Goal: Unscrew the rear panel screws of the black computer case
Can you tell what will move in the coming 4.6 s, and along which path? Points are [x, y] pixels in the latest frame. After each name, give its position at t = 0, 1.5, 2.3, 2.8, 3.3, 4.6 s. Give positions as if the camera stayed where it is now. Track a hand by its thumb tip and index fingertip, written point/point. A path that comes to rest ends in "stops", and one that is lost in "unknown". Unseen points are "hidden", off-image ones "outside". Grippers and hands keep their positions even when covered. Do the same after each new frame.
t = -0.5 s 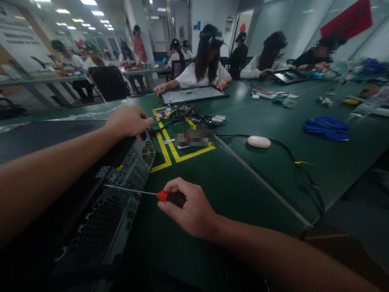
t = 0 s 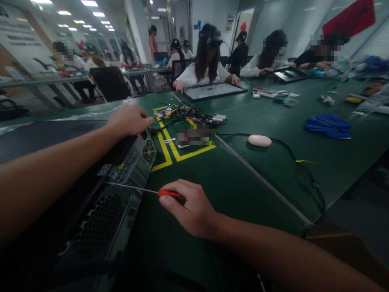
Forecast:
right hand: [156, 199]/[158, 198] [155, 204]/[162, 196] [156, 205]/[162, 196] [156, 204]/[162, 195] [155, 204]/[161, 196] [153, 207]/[162, 197]

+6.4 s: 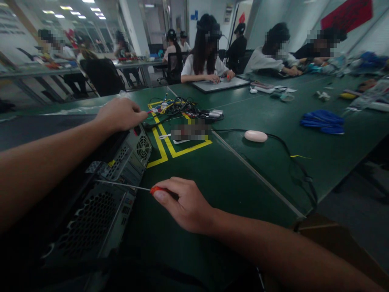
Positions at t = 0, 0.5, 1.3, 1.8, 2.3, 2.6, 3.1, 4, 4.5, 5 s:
right hand: [150, 194]/[150, 198] [149, 202]/[157, 195] [149, 201]/[156, 195] [150, 199]/[153, 196] [146, 205]/[152, 191] [149, 204]/[157, 195] [148, 203]/[156, 195] [148, 201]/[154, 195] [141, 208]/[152, 192] [145, 205]/[156, 196]

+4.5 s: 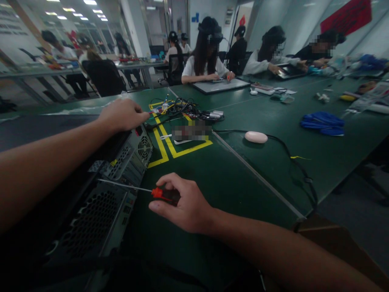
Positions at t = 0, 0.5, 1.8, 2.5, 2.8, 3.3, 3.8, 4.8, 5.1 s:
right hand: [142, 208]/[153, 192] [146, 205]/[157, 196] [144, 204]/[157, 195] [151, 198]/[153, 198] [148, 204]/[153, 195] stops

